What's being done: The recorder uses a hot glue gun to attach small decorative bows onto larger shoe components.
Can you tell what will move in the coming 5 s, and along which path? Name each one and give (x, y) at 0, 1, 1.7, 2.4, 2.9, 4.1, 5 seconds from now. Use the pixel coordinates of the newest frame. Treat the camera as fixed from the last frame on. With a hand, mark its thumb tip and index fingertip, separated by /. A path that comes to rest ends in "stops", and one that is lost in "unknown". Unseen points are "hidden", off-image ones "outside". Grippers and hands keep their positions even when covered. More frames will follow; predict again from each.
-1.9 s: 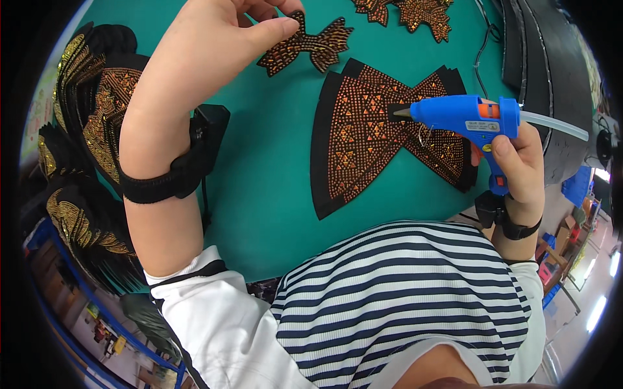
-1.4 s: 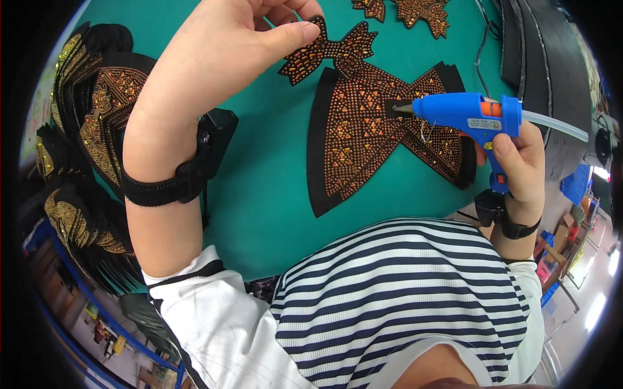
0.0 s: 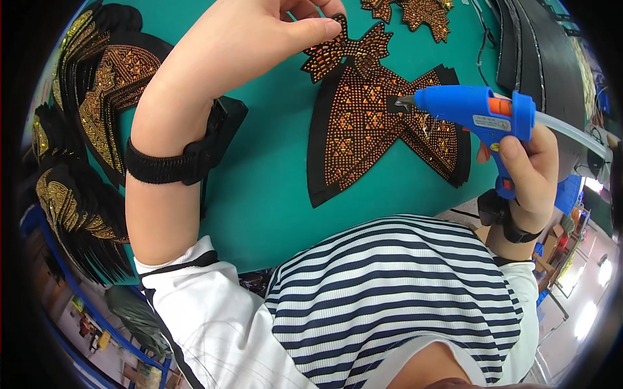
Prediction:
blue hot glue gun: (479, 111) (455, 120) (519, 110) (502, 111) stops
small rhinestone bow: (349, 48) hidden (408, 115) (396, 105) stops
right hand: (502, 142)/(486, 107) (470, 150)/(461, 118) (551, 130)/(514, 103) (539, 130)/(499, 102) stops

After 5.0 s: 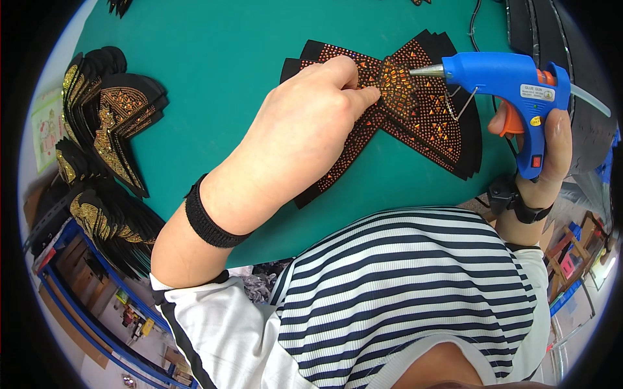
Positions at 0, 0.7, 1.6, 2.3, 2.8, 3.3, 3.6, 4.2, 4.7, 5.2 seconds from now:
blue hot glue gun: (512, 83) (512, 82) (521, 87) (528, 88) (527, 81) (516, 64) (513, 69) (511, 75) (511, 69) (509, 75)
small rhinestone bow: (377, 90) (374, 89) (375, 90) (365, 90) (301, 87) (110, 113) (121, 118) (108, 130) (114, 123) (114, 122)
large black rhinestone shoe piece: (379, 98) (379, 98) (379, 98) (368, 93) (308, 88) (114, 113) (124, 118) (111, 130) (117, 122) (116, 122)
left hand: (341, 106)/(371, 92) (330, 109)/(366, 89) (322, 98)/(348, 70) (281, 89)/(275, 70) (232, 97)/(232, 82) (88, 147)/(83, 136) (98, 154)/(93, 147) (125, 168)/(98, 161) (130, 152)/(115, 164) (131, 156)/(119, 172)
right hand: (560, 113)/(512, 77) (560, 111)/(509, 74) (567, 116)/(516, 76) (568, 123)/(524, 80) (561, 106)/(534, 80) (557, 91)/(521, 69) (552, 93)/(516, 71) (554, 97)/(516, 73) (551, 92)/(510, 75) (551, 101)/(509, 80)

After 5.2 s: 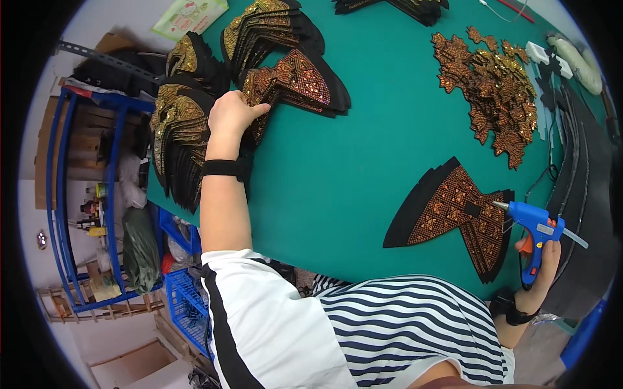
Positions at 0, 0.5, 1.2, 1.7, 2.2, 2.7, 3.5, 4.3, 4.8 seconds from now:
blue hot glue gun: (535, 223) (527, 225) (529, 229) (529, 229) (523, 229) (520, 229) stops
small rhinestone bow: hidden hidden hidden (504, 141) (487, 149) (443, 131) (438, 132) (456, 146) (457, 148)
left hand: (267, 111)/(244, 110) (359, 103)/(347, 98) (461, 138)/(471, 133) (500, 140)/(510, 128) (479, 141)/(480, 134) (432, 130)/(431, 110) (441, 118)/(446, 106) (451, 131)/(451, 119) (452, 133)/(453, 121)
right hand: (552, 240)/(534, 227) (540, 246)/(525, 224) (543, 250)/(529, 221) (545, 249)/(527, 223) (538, 250)/(523, 226) (533, 250)/(522, 224) (525, 244)/(516, 225) stops

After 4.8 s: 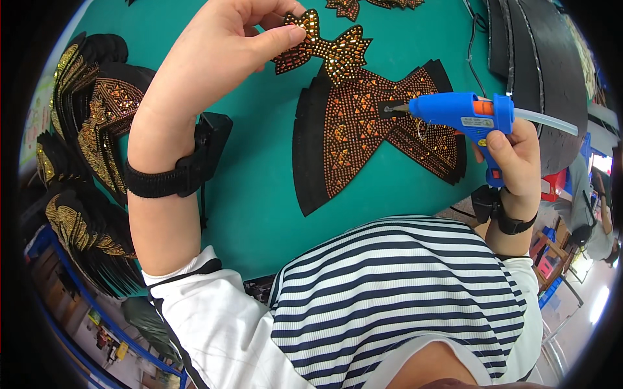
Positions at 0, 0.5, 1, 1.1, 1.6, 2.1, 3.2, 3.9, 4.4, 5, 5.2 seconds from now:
blue hot glue gun: (467, 114) (469, 115) (456, 140) (454, 136) (517, 99) (506, 99) (506, 102) (506, 105) (460, 166) stops
small rhinestone bow: (322, 48) (326, 52) (331, 57) (333, 58) (389, 121) (384, 119) (387, 110) stops
left hand: (301, 32)/(298, 17) (305, 36)/(304, 21) (309, 40)/(309, 27) (310, 43)/(310, 30) (381, 106)/(374, 90) (368, 115)/(360, 103) (370, 101)/(356, 88) (372, 101)/(360, 88) (374, 103)/(359, 88) (371, 113)/(356, 88) (371, 115)/(358, 93)
right hand: (490, 135)/(471, 110) (491, 136)/(473, 111) (464, 170)/(463, 128) (470, 165)/(463, 129) (552, 117)/(515, 90) (539, 116)/(501, 91) (539, 118)/(499, 92) (540, 126)/(500, 96) (506, 159)/(443, 141) (504, 150)/(436, 135) (506, 152)/(440, 140)

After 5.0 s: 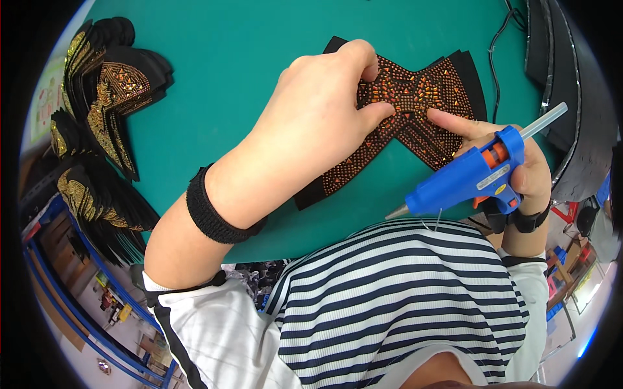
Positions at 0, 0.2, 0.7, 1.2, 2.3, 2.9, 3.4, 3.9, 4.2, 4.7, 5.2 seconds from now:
blue hot glue gun: (474, 175) (476, 179) (477, 170) (476, 167) (531, 111) (527, 109) (527, 114) stops
left hand: (382, 105)/(366, 75) (382, 108)/(368, 82) (381, 111)/(364, 94) (375, 119)/(403, 102) (377, 113)/(402, 97) (346, 98)/(336, 55) (386, 105)/(374, 66) (392, 90)/(373, 69) (389, 91)/(369, 69) (397, 94)/(370, 71) (396, 93)/(368, 73)
right hand: (531, 176)/(455, 140) (533, 180)/(459, 146) (534, 172)/(463, 145) (529, 169)/(458, 141) (567, 118)/(497, 79) (566, 117)/(499, 78) (568, 122)/(498, 80) stops

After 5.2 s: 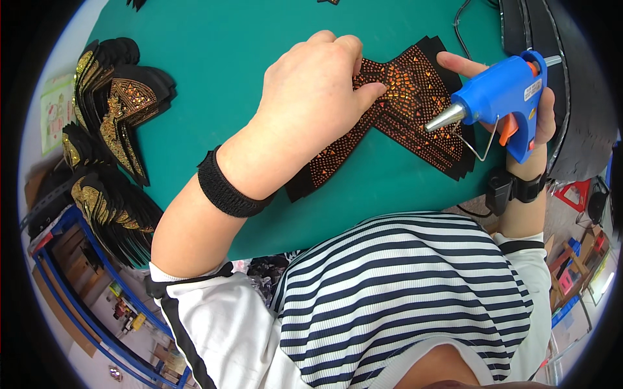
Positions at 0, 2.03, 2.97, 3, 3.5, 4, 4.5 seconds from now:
blue hot glue gun: (505, 93) (507, 80) (484, 75) (483, 75) (482, 73) (477, 84) (492, 88)
small rhinestone bow: (378, 87) (121, 112) (111, 119) stops
large black rhinestone shoe piece: (377, 95) (123, 114) (115, 119) stops
bunch of small rhinestone bows: hidden outside outside outside outside (243, 8) (263, 7)
left hand: (372, 86)/(343, 71) (104, 139)/(101, 136) outside outside outside (212, 3)/outside (235, 17)/(214, 13)
right hand: (550, 89)/(470, 63) (541, 76)/(485, 43) (528, 72)/(473, 66) (528, 72)/(473, 67) (524, 79)/(468, 67) (521, 98)/(457, 57) (536, 122)/(473, 56)

